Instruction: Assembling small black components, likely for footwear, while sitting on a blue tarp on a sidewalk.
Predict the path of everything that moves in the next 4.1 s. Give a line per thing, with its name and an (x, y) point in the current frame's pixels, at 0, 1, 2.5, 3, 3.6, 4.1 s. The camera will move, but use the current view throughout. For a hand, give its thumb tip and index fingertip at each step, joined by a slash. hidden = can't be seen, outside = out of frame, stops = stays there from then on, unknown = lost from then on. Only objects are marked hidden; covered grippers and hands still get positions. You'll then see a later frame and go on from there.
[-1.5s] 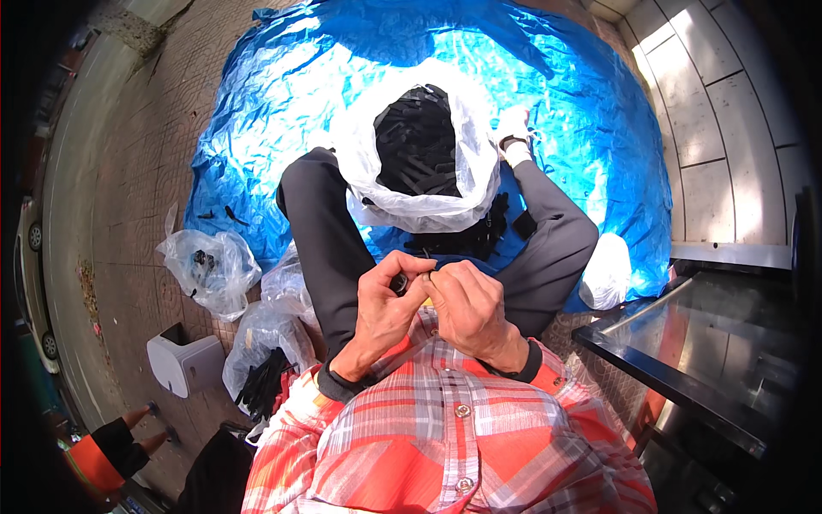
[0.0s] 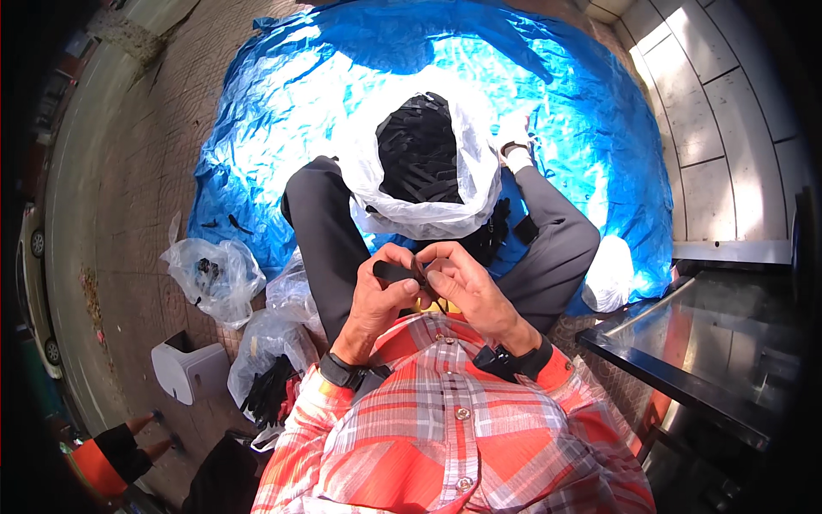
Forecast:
black strap with metal buckle: (401, 274) (408, 283) (459, 291) (455, 279) hidden hidden
left hand: (413, 282)/(410, 266) (427, 299)/(422, 279) (449, 292)/(443, 304) (447, 281)/(449, 279) (411, 282)/(422, 281) (386, 257)/(396, 254)
right hand: (434, 272)/(421, 263) (435, 279)/(433, 273) (457, 298)/(460, 275) (469, 281)/(466, 286) (482, 186)/(481, 176) (446, 167)/(446, 164)

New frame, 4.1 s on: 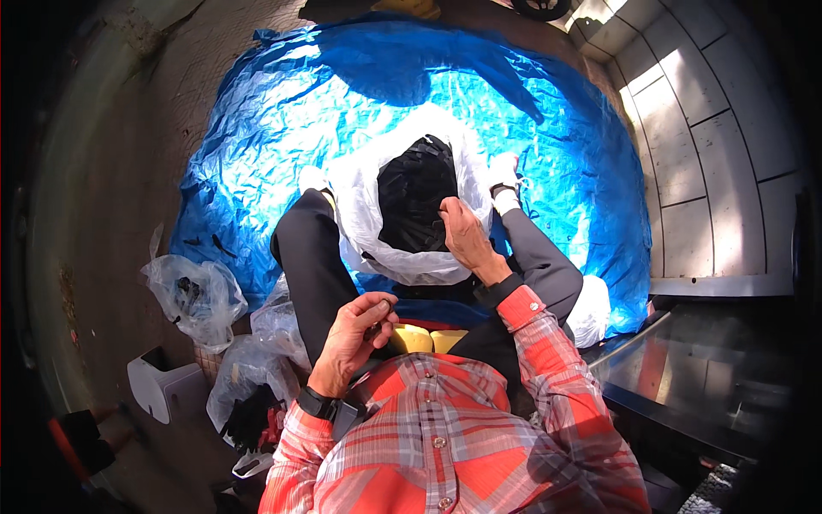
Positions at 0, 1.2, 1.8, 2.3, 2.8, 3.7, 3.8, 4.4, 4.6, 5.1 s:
black strap with metal buckle: hidden (429, 315) (425, 330) (416, 337) (419, 308) (438, 313) (438, 313) (440, 319) stops
left hand: (384, 304)/(394, 301) (414, 306)/(422, 299) (414, 333)/(418, 315) (421, 349)/(424, 325) (423, 318)/(418, 303) (429, 322)/(427, 308) (428, 322)/(427, 309) (428, 318)/(429, 315) (427, 321)/(429, 318) (433, 325)/(433, 321)
right hand: (444, 214)/(445, 211) (440, 327)/(436, 318) (439, 335)/(443, 313) (439, 341)/(434, 344) (426, 323)/(440, 300) (449, 299)/(440, 314) (447, 301)/(440, 315) (447, 307)/(443, 318) (451, 308)/(443, 320) (446, 314)/(443, 323)

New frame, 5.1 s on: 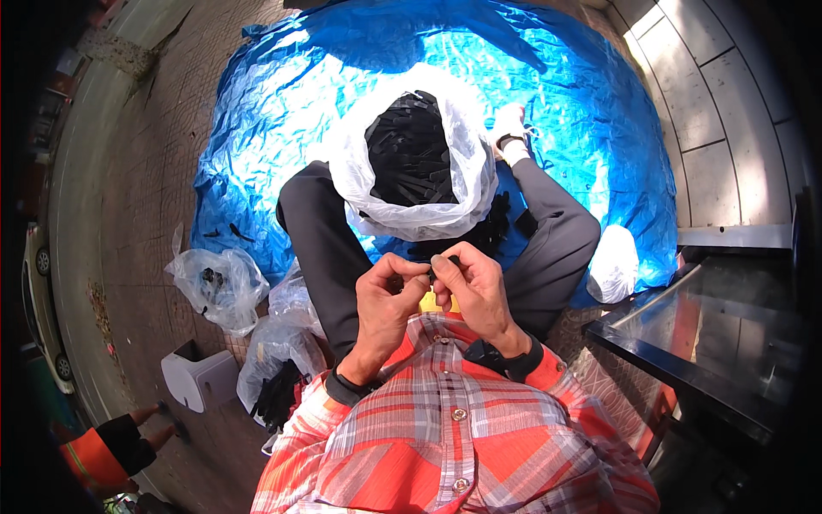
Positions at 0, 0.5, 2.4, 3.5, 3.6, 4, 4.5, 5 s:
black strap with metal buckle: (434, 272) (430, 269) (417, 289) (428, 275) (437, 280) (489, 256) hidden hidden
left hand: (426, 276)/(425, 272) (417, 276)/(422, 260) (437, 298)/(432, 282) (429, 281)/(432, 266) (423, 276)/(429, 264) (409, 266)/(415, 263) (405, 282)/(417, 274) (376, 274)/(391, 271)
right hand: (436, 263)/(436, 273) (434, 300)/(439, 279) (443, 281)/(439, 284) (433, 271)/(444, 275) (440, 275)/(445, 277) (488, 267)/(485, 264) (500, 194)/(497, 184) (427, 161)/(431, 156)

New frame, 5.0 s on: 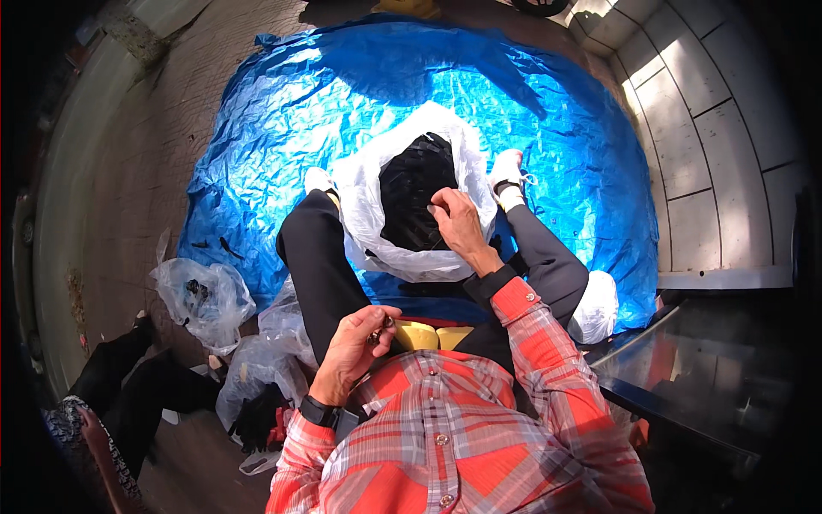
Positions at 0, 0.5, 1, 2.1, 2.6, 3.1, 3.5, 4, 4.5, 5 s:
black webbing strap: hidden (461, 273) (457, 279) (448, 294) (444, 301) (439, 308) (436, 313) (418, 329) hidden hidden
left hand: (382, 313)/(396, 311) (412, 301)/(411, 278) (402, 295)/(392, 273) (405, 306)/(406, 284) (392, 289)/(394, 267) (437, 286)/(439, 274) (429, 316)/(428, 304) (427, 335)/(426, 320) (422, 305)/(416, 295) (443, 312)/(439, 306)
right hand: (435, 206)/(439, 201) (488, 258)/(491, 247) (478, 271)/(480, 258) (480, 288)/(466, 290) (476, 286)/(460, 279) (498, 274)/(508, 257) (443, 318)/(442, 315) (430, 330)/(429, 338) (412, 306)/(422, 304) (442, 296)/(444, 290)

